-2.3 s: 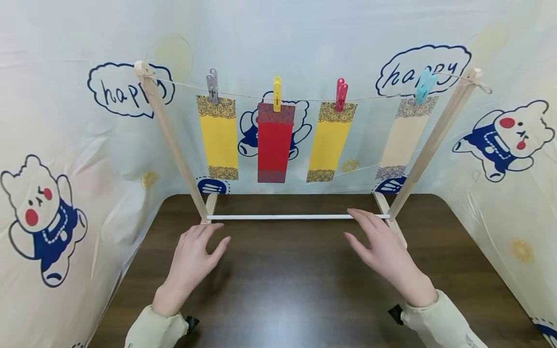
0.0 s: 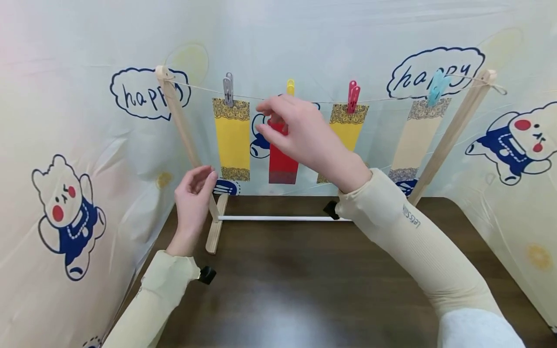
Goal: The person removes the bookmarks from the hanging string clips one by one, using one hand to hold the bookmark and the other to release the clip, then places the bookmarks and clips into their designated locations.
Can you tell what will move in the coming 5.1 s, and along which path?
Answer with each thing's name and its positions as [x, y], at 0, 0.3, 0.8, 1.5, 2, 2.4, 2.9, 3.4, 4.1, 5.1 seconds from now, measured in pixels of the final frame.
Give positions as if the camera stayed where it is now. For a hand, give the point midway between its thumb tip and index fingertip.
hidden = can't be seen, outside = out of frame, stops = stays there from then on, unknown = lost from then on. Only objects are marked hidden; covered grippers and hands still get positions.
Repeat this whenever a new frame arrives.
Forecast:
yellow bookmark with patterned ends: [233, 140] [233, 140] [233, 140] [234, 140] [234, 140] [236, 139] [237, 138] [239, 141] [235, 154] [239, 182]
gray plastic clothespin: [229, 89] [229, 89] [229, 89] [229, 89] [229, 89] [229, 88] [231, 85] [233, 78] [234, 79] [265, 108]
left hand: [204, 169] [207, 163] [210, 155] [216, 150] [215, 140] [216, 135] [216, 134] [218, 136] [215, 149] [219, 176]
right hand: [249, 121] [232, 100] [218, 73] [215, 75] [216, 75] [216, 74] [218, 71] [221, 64] [222, 65] [254, 99]

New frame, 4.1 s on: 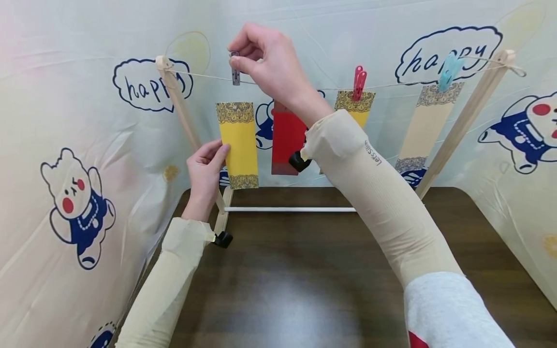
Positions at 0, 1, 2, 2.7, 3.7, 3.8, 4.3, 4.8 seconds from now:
yellow bookmark with patterned ends: [238, 146] [242, 174] [251, 203] [253, 218] [250, 235] [250, 236] [248, 241] [245, 246]
gray plastic clothespin: [235, 69] [268, 98] [311, 142] [347, 163] [374, 194] [376, 196] [381, 207] [383, 217]
left hand: [218, 141] [223, 169] [231, 195] [233, 210] [231, 226] [230, 228] [229, 230] [227, 236]
right hand: [222, 54] [256, 89] [304, 135] [343, 159] [371, 192] [373, 194] [378, 205] [382, 219]

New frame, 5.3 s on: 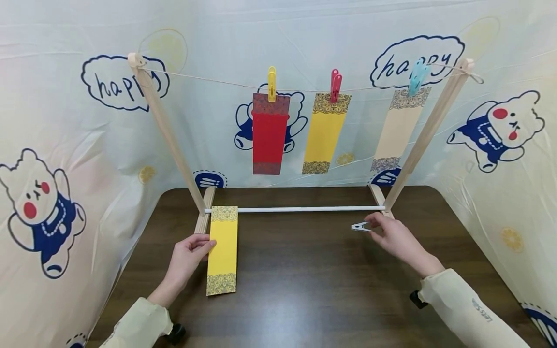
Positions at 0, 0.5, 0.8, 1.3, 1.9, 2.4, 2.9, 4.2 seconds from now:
gray plastic clothespin: [361, 227] [364, 225] [363, 228] [365, 233] [365, 239] [361, 243] [360, 243] hidden
left hand: [205, 241] [205, 243] [204, 246] [203, 247] [203, 248] [204, 247] [205, 248] [222, 227]
right hand: [360, 229] [363, 229] [362, 231] [362, 236] [362, 243] [358, 246] [355, 245] [331, 226]

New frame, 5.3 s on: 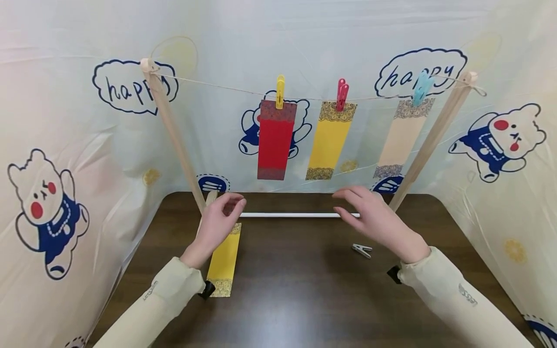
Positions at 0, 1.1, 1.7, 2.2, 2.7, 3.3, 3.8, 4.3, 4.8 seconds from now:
left hand: [236, 201] [243, 173] [247, 162] [252, 157] [255, 154] stops
right hand: [327, 206] [311, 166] [300, 135] [292, 104] [275, 82] [269, 80] [269, 80] [271, 79] [271, 74]

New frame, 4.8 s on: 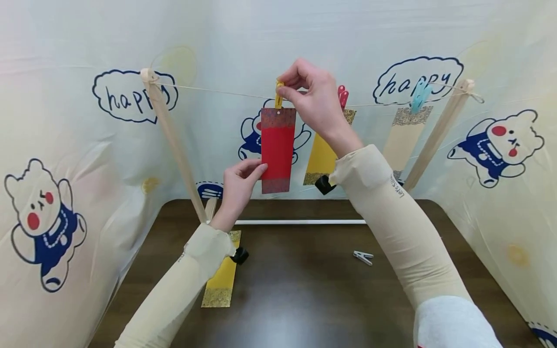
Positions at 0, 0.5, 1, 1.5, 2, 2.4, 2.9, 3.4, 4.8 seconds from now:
red bookmark with patterned ends: [278, 151] [279, 152] [282, 156] [276, 163] [275, 173] [273, 181] [274, 191] [275, 203] [266, 220]
yellow plastic clothespin: [279, 95] [278, 91] [285, 91] [290, 108] [297, 127] [303, 137] [318, 150] [325, 166] [330, 193]
left hand: [258, 161] [258, 163] [261, 168] [258, 175] [256, 184] [255, 192] [255, 202] [255, 212] [246, 229]
right hand: [270, 82] [269, 78] [277, 80] [283, 99] [289, 119] [296, 130] [308, 146] [314, 161] [325, 192]

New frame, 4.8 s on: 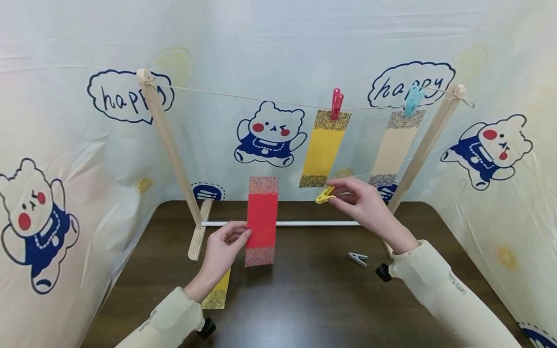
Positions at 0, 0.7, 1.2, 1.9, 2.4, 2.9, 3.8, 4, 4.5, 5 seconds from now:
red bookmark with patterned ends: [262, 221] [257, 232] [255, 234] [256, 236] [251, 239] [248, 247] [235, 261] [231, 264] [224, 266] [223, 267]
yellow plastic clothespin: [326, 194] [328, 206] [330, 212] [337, 219] [340, 225] [339, 234] [337, 244] stops
left hand: [242, 230] [238, 240] [236, 242] [237, 243] [233, 246] [230, 254] [216, 265] [213, 266] [206, 267] [204, 270]
right hand: [320, 193] [324, 206] [327, 213] [332, 221] [333, 228] [333, 236] [332, 246] stops

